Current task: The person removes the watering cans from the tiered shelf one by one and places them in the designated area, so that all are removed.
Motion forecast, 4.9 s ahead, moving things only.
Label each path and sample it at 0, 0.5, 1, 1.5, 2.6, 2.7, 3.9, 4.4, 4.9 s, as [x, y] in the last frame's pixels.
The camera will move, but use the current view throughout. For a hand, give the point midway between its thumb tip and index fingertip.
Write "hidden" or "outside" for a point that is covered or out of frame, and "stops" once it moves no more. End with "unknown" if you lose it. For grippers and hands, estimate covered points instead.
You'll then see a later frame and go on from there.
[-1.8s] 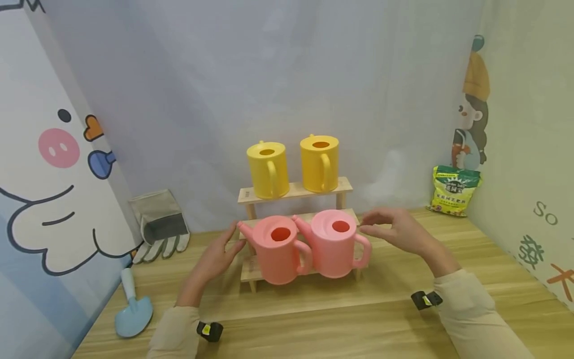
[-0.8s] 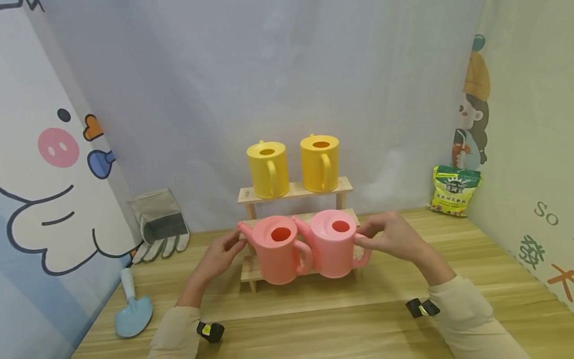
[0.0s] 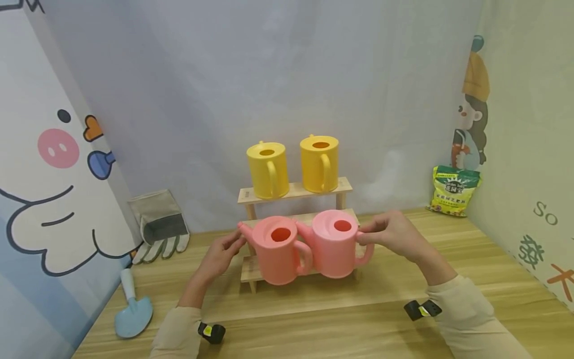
light pink watering can: [335, 243] [343, 240] [362, 225] [378, 210] [391, 197] [388, 199] [368, 214] stops
right hand: [349, 234] [358, 230] [378, 214] [395, 198] [397, 192] [394, 194] [371, 210] stops

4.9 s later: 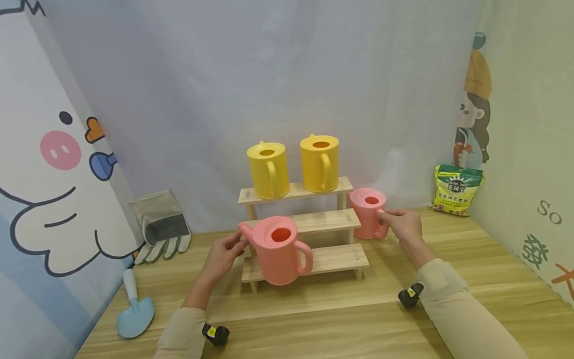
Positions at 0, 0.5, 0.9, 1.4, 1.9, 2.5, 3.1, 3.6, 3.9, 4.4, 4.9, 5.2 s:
coral pink watering can: [277, 250] [277, 250] [277, 250] [277, 250] [277, 250] [276, 250] [277, 250] [279, 243] [288, 235] [310, 213] [355, 183] [385, 171]
right hand: [372, 212] [382, 204] [353, 197] [315, 222] [292, 242] [291, 242] [291, 242] [295, 235] [304, 225] [328, 208] [374, 182] [404, 170]

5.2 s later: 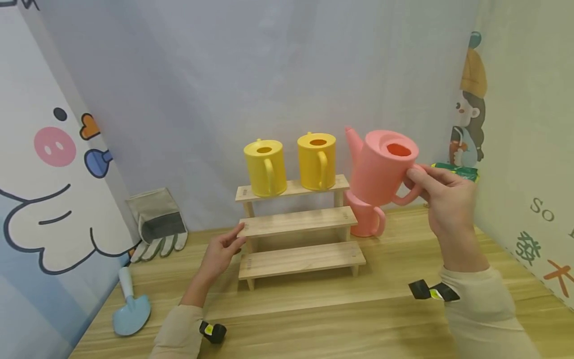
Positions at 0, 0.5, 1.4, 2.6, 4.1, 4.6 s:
coral pink watering can: [382, 169] [403, 174] [405, 196] [398, 209] stops
right hand: [400, 168] [413, 172] [405, 194] [395, 205] [394, 189] [373, 186]

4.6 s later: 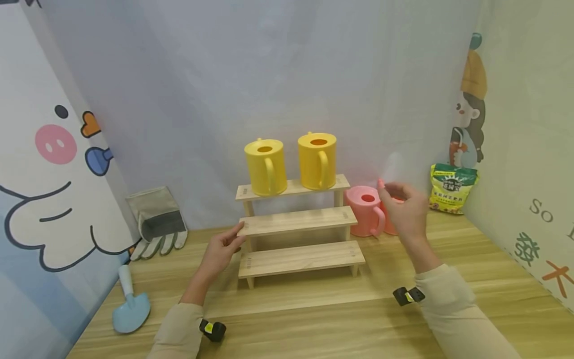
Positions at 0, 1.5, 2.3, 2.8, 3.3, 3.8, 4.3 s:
right hand: [372, 186] [333, 171] [316, 162] [319, 156] [320, 154] [321, 157] [331, 158]

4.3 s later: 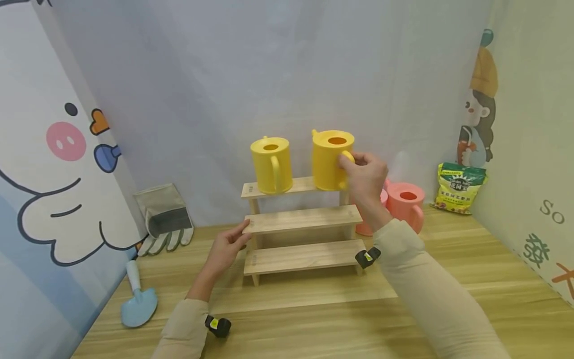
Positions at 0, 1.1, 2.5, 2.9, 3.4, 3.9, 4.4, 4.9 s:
yellow watering can: [332, 161] [379, 180] [392, 222] [391, 230] [388, 236] [387, 243] stops
right hand: [337, 157] [387, 183] [402, 219] [400, 227] [393, 233] [390, 241] stops

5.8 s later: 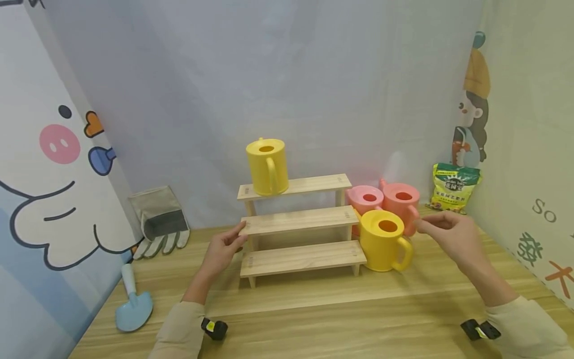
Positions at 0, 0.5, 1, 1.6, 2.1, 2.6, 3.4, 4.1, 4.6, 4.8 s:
right hand: [405, 219] [386, 208] [351, 205] [304, 198] [279, 185] [269, 173] [266, 166] [269, 166] stops

